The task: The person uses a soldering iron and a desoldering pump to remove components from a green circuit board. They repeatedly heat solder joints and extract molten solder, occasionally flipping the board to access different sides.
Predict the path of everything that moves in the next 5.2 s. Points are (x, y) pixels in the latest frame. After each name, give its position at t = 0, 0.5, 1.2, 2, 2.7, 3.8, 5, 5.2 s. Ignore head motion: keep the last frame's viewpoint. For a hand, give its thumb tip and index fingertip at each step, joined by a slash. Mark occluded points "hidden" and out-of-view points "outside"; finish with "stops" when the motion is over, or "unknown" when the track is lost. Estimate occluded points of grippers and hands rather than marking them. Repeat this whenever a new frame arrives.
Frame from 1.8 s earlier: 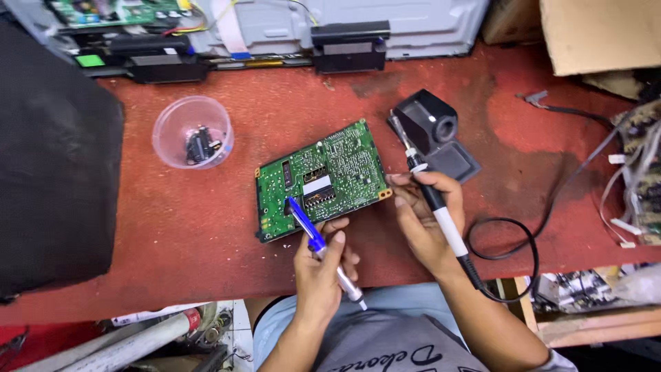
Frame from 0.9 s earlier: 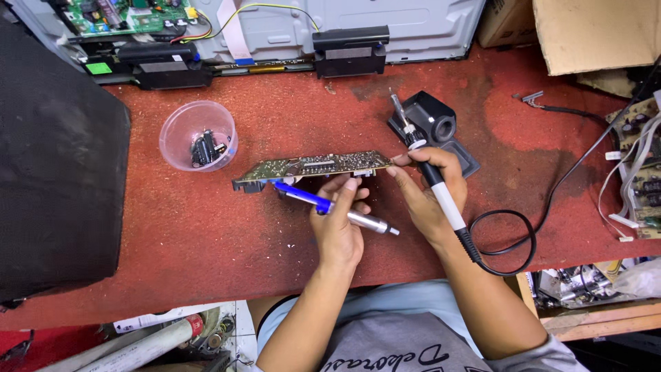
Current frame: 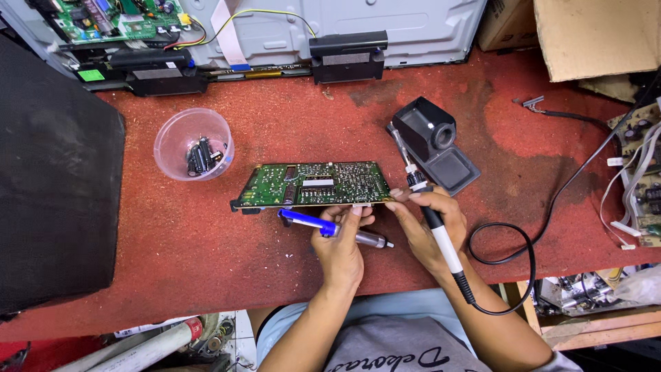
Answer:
green circuit board: (314, 186) (317, 186) (325, 190) stops
black and white soldering iron: (434, 224) (436, 229) (436, 225) (487, 187) (468, 164) (467, 174) (475, 184) (476, 180)
left hand: (359, 208)/(350, 204) (359, 208)/(352, 206) (371, 213)/(372, 212) (374, 217)/(377, 221) (349, 211)/(366, 234) stops
right hand: (389, 204)/(415, 199) (391, 208)/(415, 204) (394, 204)/(415, 199) (436, 176)/(432, 177) (439, 155)/(427, 167) (432, 165)/(431, 175) (442, 171)/(432, 180) (445, 167)/(439, 175)

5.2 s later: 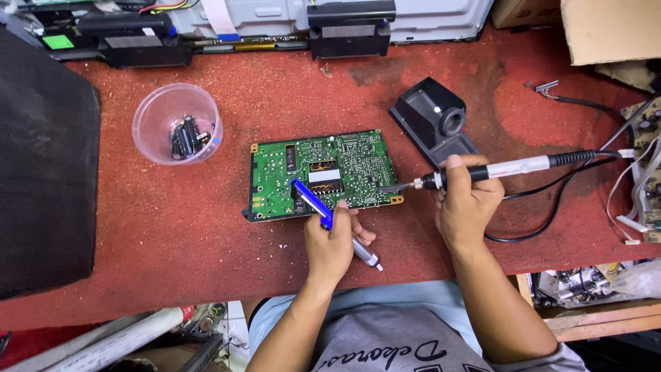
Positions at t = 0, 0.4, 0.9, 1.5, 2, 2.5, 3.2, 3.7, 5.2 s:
green circuit board: (323, 176) (323, 175) (323, 175) (323, 176) (323, 176) (323, 174) (317, 157) (309, 154) (327, 157)
black and white soldering iron: (486, 172) (480, 171) (478, 174) (481, 176) (479, 176) (481, 171) (487, 130) (489, 156) (482, 156)
blue and silver desoldering pump: (336, 224) (335, 225) (335, 225) (336, 225) (336, 226) (338, 224) (338, 185) (332, 188) (349, 213)
left hand: (346, 204)/(364, 224) (346, 205)/(363, 222) (347, 204)/(364, 225) (347, 204)/(365, 226) (347, 203)/(365, 225) (352, 205)/(363, 228) (364, 174)/(349, 171) (353, 183)/(339, 191) (378, 206)/(362, 228)
right hand: (453, 156)/(446, 164) (447, 157)/(441, 167) (446, 160)/(440, 171) (450, 160)/(441, 171) (450, 159)/(441, 170) (453, 154)/(441, 167) (456, 111)/(447, 131) (453, 136)/(446, 149) (452, 137)/(441, 146)

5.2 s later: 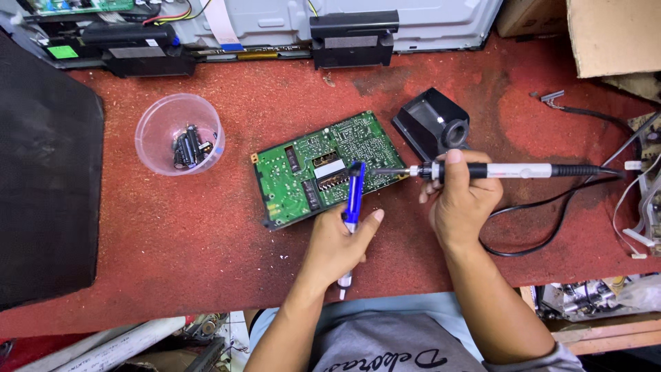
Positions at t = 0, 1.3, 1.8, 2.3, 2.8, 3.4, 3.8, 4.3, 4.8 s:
green circuit board: (328, 168) (328, 182) stops
black and white soldering iron: (485, 170) (480, 208) (474, 210) (472, 212) (473, 213) (468, 190) (464, 173) stops
blue and silver desoldering pump: (350, 225) (211, 218) (237, 200) (237, 201) (239, 201) (257, 198) (262, 200) (315, 226) (313, 225)
left hand: (379, 219)/(363, 241) (188, 194)/(216, 187) (213, 183)/(239, 175) (216, 185)/(241, 175) (219, 186)/(243, 175) (260, 177)/(273, 175) (277, 179)/(280, 174) (329, 214)/(323, 224) (335, 236)/(319, 215)
right hand: (455, 151)/(443, 159) (452, 190)/(444, 192) (443, 191)/(439, 194) (439, 193)/(436, 197) (441, 194)/(438, 197) (434, 179)/(431, 186) (433, 164)/(426, 175) stops

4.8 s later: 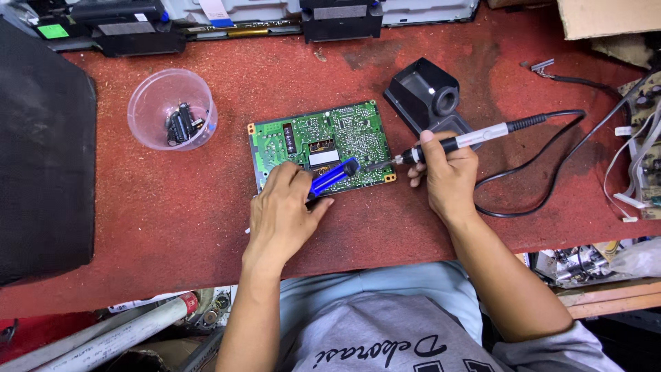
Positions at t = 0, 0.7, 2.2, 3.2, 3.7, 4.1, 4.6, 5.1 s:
green circuit board: (321, 153) (321, 153) (321, 154) (321, 132) (319, 115) (320, 112) (308, 110) (305, 125)
black and white soldering iron: (456, 143) (458, 145) (444, 166) (508, 91) (517, 149) (505, 145) (422, 101) (417, 120)
blue and silver desoldering pump: (307, 193) (308, 194) (308, 202) (289, 162) (292, 120) (290, 110) (295, 122) (342, 150)
left hand: (328, 204)/(312, 183) (327, 200)/(313, 186) (326, 198)/(315, 197) (296, 150)/(296, 140) (315, 116)/(291, 118) (309, 105)/(287, 111) (303, 102)/(280, 84) (370, 120)/(354, 119)
right hand: (426, 134)/(420, 145) (428, 135)/(421, 145) (398, 154)/(403, 159) (476, 65)/(465, 86) (483, 119)/(481, 126) (471, 116)/(492, 98) (387, 76)/(406, 48) (386, 90)/(401, 70)

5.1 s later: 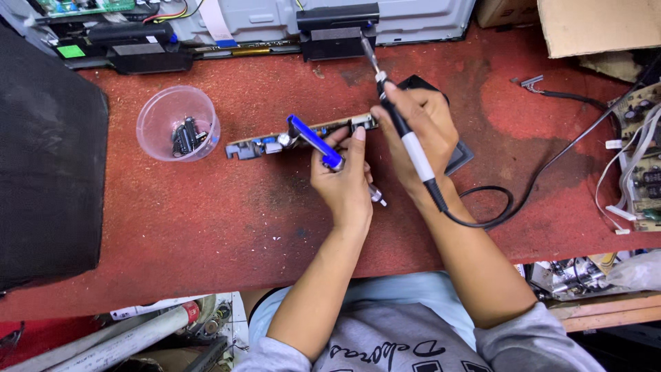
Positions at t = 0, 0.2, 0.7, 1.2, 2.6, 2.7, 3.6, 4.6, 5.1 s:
green circuit board: (303, 137) (298, 142) (285, 131) (288, 126) (284, 133) (285, 133) (287, 138) (290, 121) (299, 143)
black and white soldering iron: (405, 134) (404, 144) (390, 153) (391, 142) (391, 156) (392, 154) (397, 157) (406, 119) (422, 149)
blue and silver desoldering pump: (337, 161) (336, 165) (320, 173) (320, 167) (319, 170) (319, 170) (316, 178) (245, 207) (227, 216)
left hand: (363, 134)/(348, 132) (364, 139)/(350, 140) (342, 145)/(334, 148) (340, 135)/(334, 135) (341, 146)/(334, 144) (342, 147)/(335, 144) (342, 154)/(336, 150) (223, 180)/(238, 191) (215, 189)/(223, 196)
right hand: (376, 106)/(389, 88) (373, 116)/(385, 100) (366, 127)/(369, 114) (363, 117)/(370, 101) (360, 133)/(368, 115) (361, 131)/(367, 114) (364, 136)/(372, 117) (367, 108)/(379, 82) (383, 128)/(399, 108)

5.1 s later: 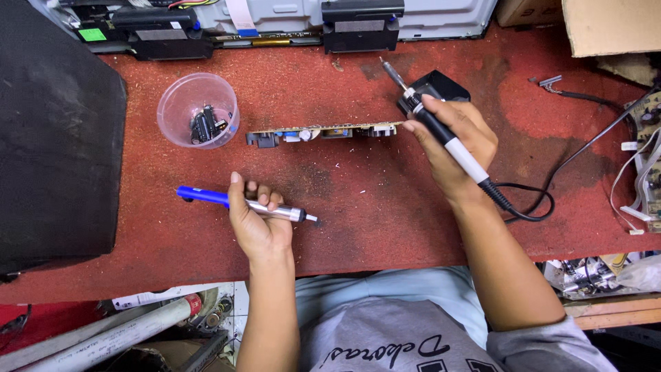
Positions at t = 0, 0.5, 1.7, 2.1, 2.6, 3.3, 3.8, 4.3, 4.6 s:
green circuit board: (323, 132) (343, 157) (343, 163) (346, 161) (332, 133) (340, 147) (344, 165) stops
black and white soldering iron: (448, 141) (449, 193) (446, 182) (462, 187) (459, 139) (463, 167) (450, 198) (470, 131) (457, 136)
blue and silver desoldering pump: (247, 205) (211, 223) (227, 197) (225, 195) (215, 157) (164, 171) (256, 138) (261, 125) (277, 126)
left hand: (235, 177)/(243, 184) (184, 203)/(205, 208) (192, 186)/(221, 181) (191, 181)/(217, 179) (177, 146)/(198, 139) (122, 171)/(145, 140) (238, 143)/(253, 118) (240, 128)/(262, 104) (252, 126)/(282, 110)
right hand: (409, 119)/(428, 99) (413, 173)/(423, 157) (417, 168)/(425, 148) (431, 170)/(442, 145) (417, 120)/(441, 86) (417, 151)/(443, 121) (414, 184)/(418, 161) (439, 125)/(437, 132) (429, 130)/(428, 133)

